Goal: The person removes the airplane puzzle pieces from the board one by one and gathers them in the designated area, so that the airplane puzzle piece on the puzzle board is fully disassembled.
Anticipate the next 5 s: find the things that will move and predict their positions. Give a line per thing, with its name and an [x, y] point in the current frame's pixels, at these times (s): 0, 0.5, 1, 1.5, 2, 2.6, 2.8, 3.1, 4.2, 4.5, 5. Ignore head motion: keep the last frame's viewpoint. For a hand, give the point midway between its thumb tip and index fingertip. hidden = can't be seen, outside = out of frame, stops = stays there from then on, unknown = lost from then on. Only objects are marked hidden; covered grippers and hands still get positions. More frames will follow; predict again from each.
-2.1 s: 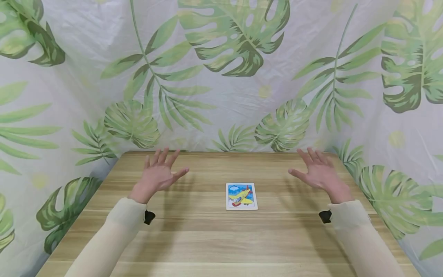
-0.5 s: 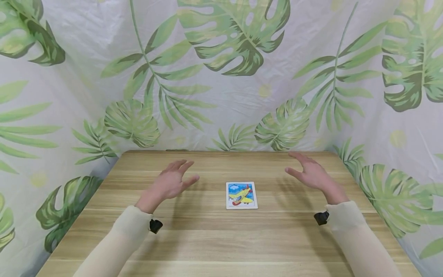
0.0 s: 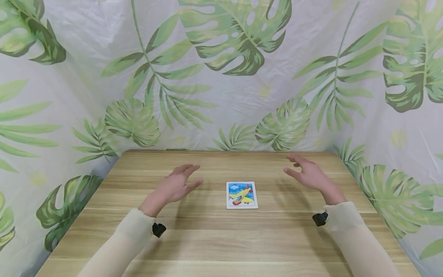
left hand: [193, 172] [200, 178] [206, 182] [211, 188] [216, 191] [219, 195] [220, 196] [221, 198] [224, 206] stops
right hand: [276, 161] [272, 163] [268, 165] [262, 168] [256, 171] [249, 174] [247, 175] [243, 176] [234, 178] [231, 179] [229, 179]

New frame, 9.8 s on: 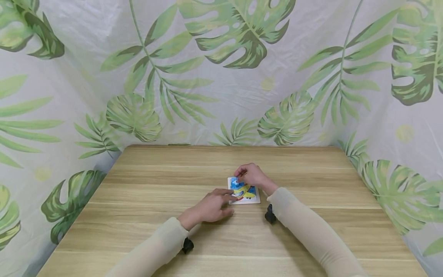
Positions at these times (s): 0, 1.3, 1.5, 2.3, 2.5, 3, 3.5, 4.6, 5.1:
blue corner puzzle piece with white cloud: [235, 182] [244, 179] [248, 179] [261, 180] [263, 182] [266, 185] stops
right hand: [228, 178] [238, 175] [242, 175] [255, 176] [256, 177] [259, 180] [260, 180] [251, 176] [245, 175]

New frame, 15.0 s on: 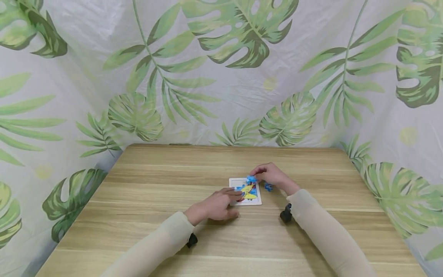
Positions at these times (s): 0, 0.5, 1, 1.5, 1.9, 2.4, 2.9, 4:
blue sky edge puzzle piece: [251, 180] [258, 179] [267, 180] [278, 183] [281, 184] [281, 184] [281, 185] hidden
right hand: [244, 175] [252, 175] [261, 175] [271, 178] [274, 180] [275, 180] [269, 176] [243, 179]

